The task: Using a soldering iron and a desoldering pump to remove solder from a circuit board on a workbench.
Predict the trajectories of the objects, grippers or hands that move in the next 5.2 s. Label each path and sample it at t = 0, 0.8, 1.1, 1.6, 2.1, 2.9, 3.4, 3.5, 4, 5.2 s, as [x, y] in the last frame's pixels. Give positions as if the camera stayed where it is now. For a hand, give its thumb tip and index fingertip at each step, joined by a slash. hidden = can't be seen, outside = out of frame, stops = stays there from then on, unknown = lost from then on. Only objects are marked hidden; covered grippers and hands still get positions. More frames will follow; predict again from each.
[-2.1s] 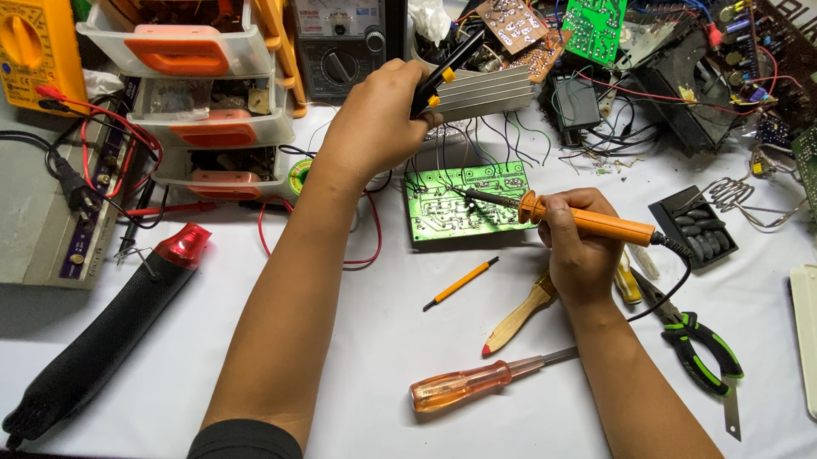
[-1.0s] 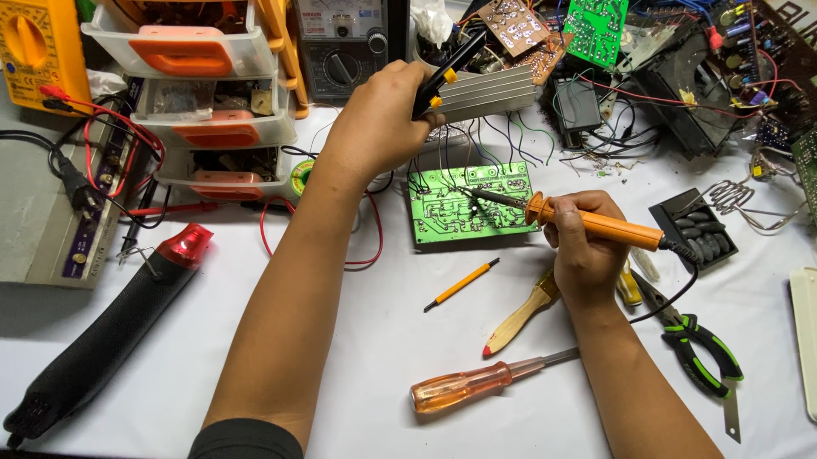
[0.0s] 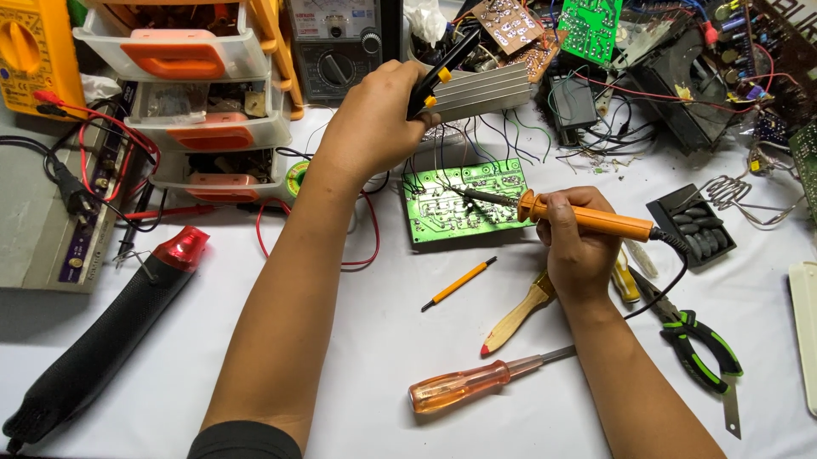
orange soldering iron: [557, 212] [559, 212] [558, 213] [554, 212] [556, 213] [563, 217] [551, 235] [546, 237] [507, 257] [502, 257]
right hand: [558, 195]/[549, 205] [559, 197]/[550, 207] [558, 197]/[549, 206] [553, 197]/[548, 208] [556, 198]/[549, 206] [566, 201]/[557, 209] [543, 216]/[540, 217] [535, 222]/[535, 222] [484, 237]/[496, 240] [484, 237]/[490, 246]

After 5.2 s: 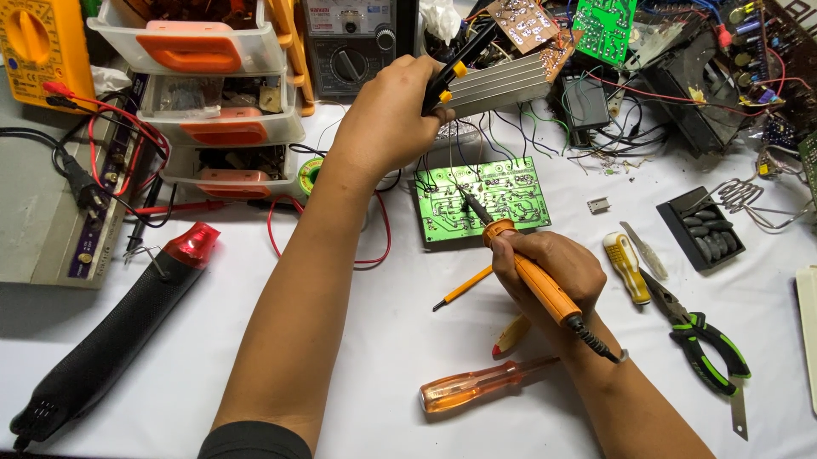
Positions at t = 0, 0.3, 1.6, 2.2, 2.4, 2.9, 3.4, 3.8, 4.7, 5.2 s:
right hand: [501, 239]/[507, 248] [500, 238]/[505, 248] [507, 231]/[510, 228] [502, 229]/[506, 231] [503, 228]/[505, 231] [505, 230]/[508, 230] [498, 235]/[503, 234] stops

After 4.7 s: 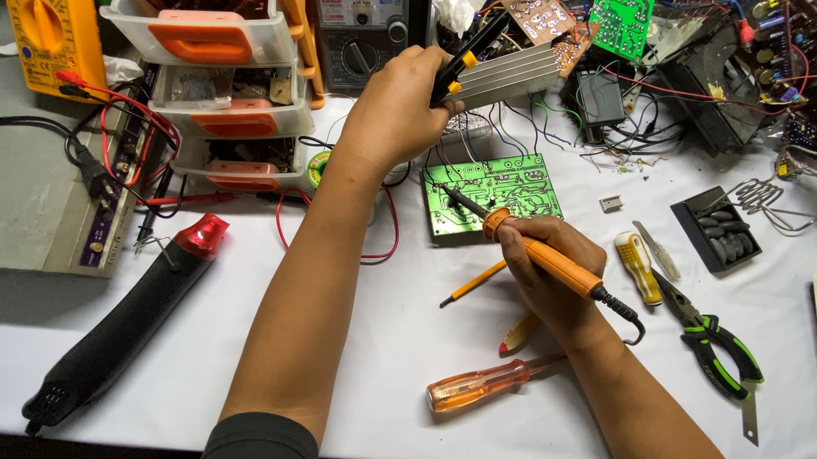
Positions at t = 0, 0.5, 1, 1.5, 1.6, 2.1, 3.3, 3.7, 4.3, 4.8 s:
orange soldering iron: [525, 244] [520, 243] [518, 243] [519, 244] [519, 243] [519, 244] [518, 246] [518, 246] [533, 250] [670, 252]
black and yellow desoldering pump: [453, 70] [453, 70] [453, 70] [453, 69] [452, 69] [453, 70] [452, 69] [452, 68] [444, 52] [447, 40]
finned aluminium heatsink with wires: [499, 77] [499, 76] [499, 76] [499, 76] [499, 75] [499, 76] [498, 75] [498, 74] [498, 55] [475, 60]
left hand: [459, 107]/[449, 78] [458, 107]/[447, 75] [459, 106]/[447, 77] [459, 105]/[447, 75] [458, 106]/[447, 75] [458, 105]/[446, 76] [457, 105]/[445, 78] [458, 105]/[445, 79] [452, 86]/[441, 62] [435, 78]/[431, 60]
right hand: [510, 228]/[515, 230] [505, 230]/[510, 231] [504, 229]/[509, 231] [505, 229]/[509, 231] [506, 229]/[510, 231] [504, 230]/[508, 230] [504, 231]/[507, 231] [504, 232]/[507, 231] [521, 238]/[524, 238] [677, 231]/[668, 241]

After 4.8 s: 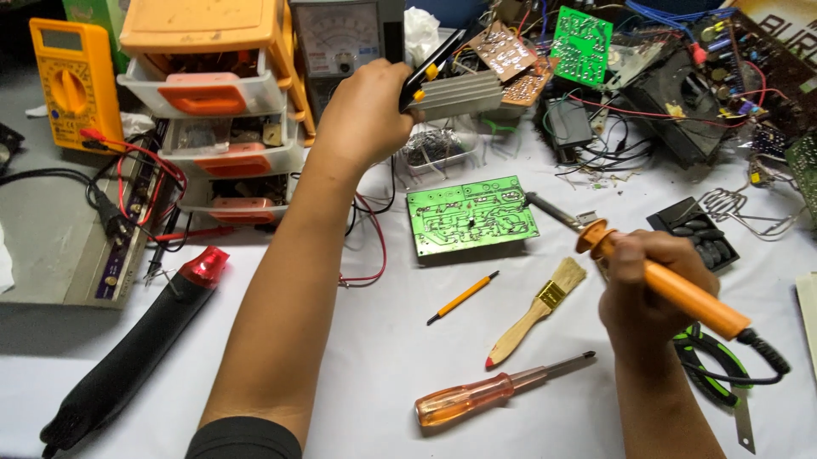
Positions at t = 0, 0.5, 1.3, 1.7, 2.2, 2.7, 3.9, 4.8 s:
orange soldering iron: [628, 260] [697, 251] [722, 249] [715, 248] [694, 247] [656, 245] [658, 224] [636, 237]
black and yellow desoldering pump: [416, 82] [415, 95] [391, 226] [393, 239] [378, 247] [363, 214] [252, 188] [406, 336]
finned aluminium heatsink with wires: [444, 97] [444, 114] [436, 116] stops
light green circuit board: [471, 215] [471, 215] [471, 215] [473, 216] [454, 238] stops
left hand: [408, 115]/[404, 100] [422, 130]/[410, 118] [413, 244]/[398, 240] [426, 242]/[406, 217] [401, 265]/[389, 217] [384, 229]/[363, 209] [251, 195]/[272, 177] [422, 357]/[441, 326]
right hand: [631, 241]/[626, 251] [706, 238]/[691, 238] [738, 237]/[726, 231] [732, 238]/[715, 230] [705, 236]/[695, 228] [662, 236]/[659, 231] [679, 203]/[654, 213] [656, 219]/[635, 232]

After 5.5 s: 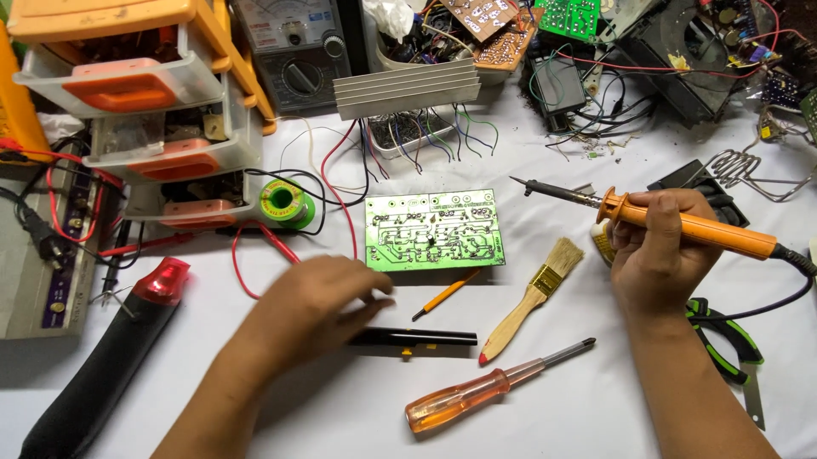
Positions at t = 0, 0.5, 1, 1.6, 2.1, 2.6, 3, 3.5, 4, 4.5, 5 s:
orange soldering iron: [646, 217] [643, 220] [641, 220] [810, 198] outside outside outside outside stops
left hand: [387, 303]/[387, 296] [321, 239]/[322, 198] [364, 264]/[357, 226] [346, 248]/[349, 227] [347, 258]/[350, 235] [351, 263]/[350, 242] [352, 264]/[353, 243] [357, 267]/[363, 246] [341, 264]/[364, 231] [344, 271]/[373, 246] [353, 284]/[378, 257]
right hand: [666, 195]/[641, 208] [661, 200]/[639, 210] [660, 200]/[636, 210] outside outside outside outside outside [781, 341]/[738, 346] [724, 344]/[724, 325] outside

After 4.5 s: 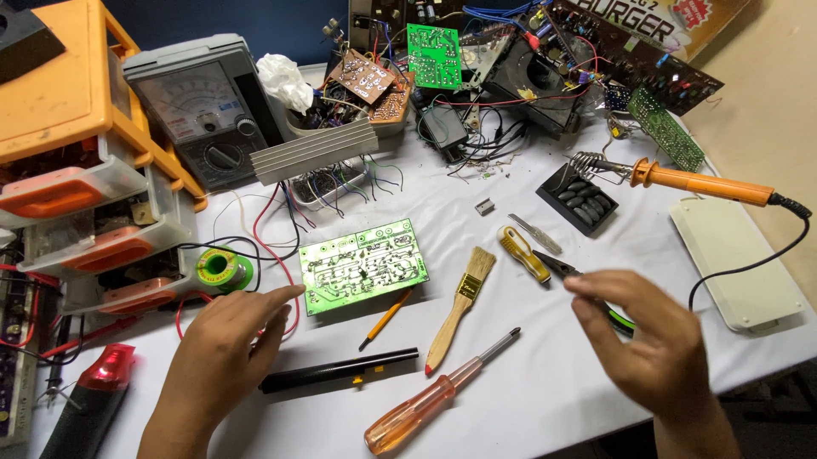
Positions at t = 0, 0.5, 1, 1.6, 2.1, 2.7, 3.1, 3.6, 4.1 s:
yellow circuit board with green underside: [434, 56] [434, 56] [433, 57] outside [465, 225] [441, 242] [445, 239] [448, 236] [442, 239]
left hand: [281, 315]/[302, 287] [290, 325]/[307, 295] [292, 324]/[306, 302] [299, 328]/[311, 308] [295, 318]/[311, 301] [301, 322]/[312, 306] [287, 311]/[305, 281] [287, 302]/[290, 281] [290, 300]/[294, 288]
right hand: [580, 299]/[575, 284] outside [403, 50]/outside outside [506, 201]/[435, 177] [477, 220]/[420, 196] [481, 215]/[416, 200] [486, 212]/[426, 191] [478, 224]/[429, 188]

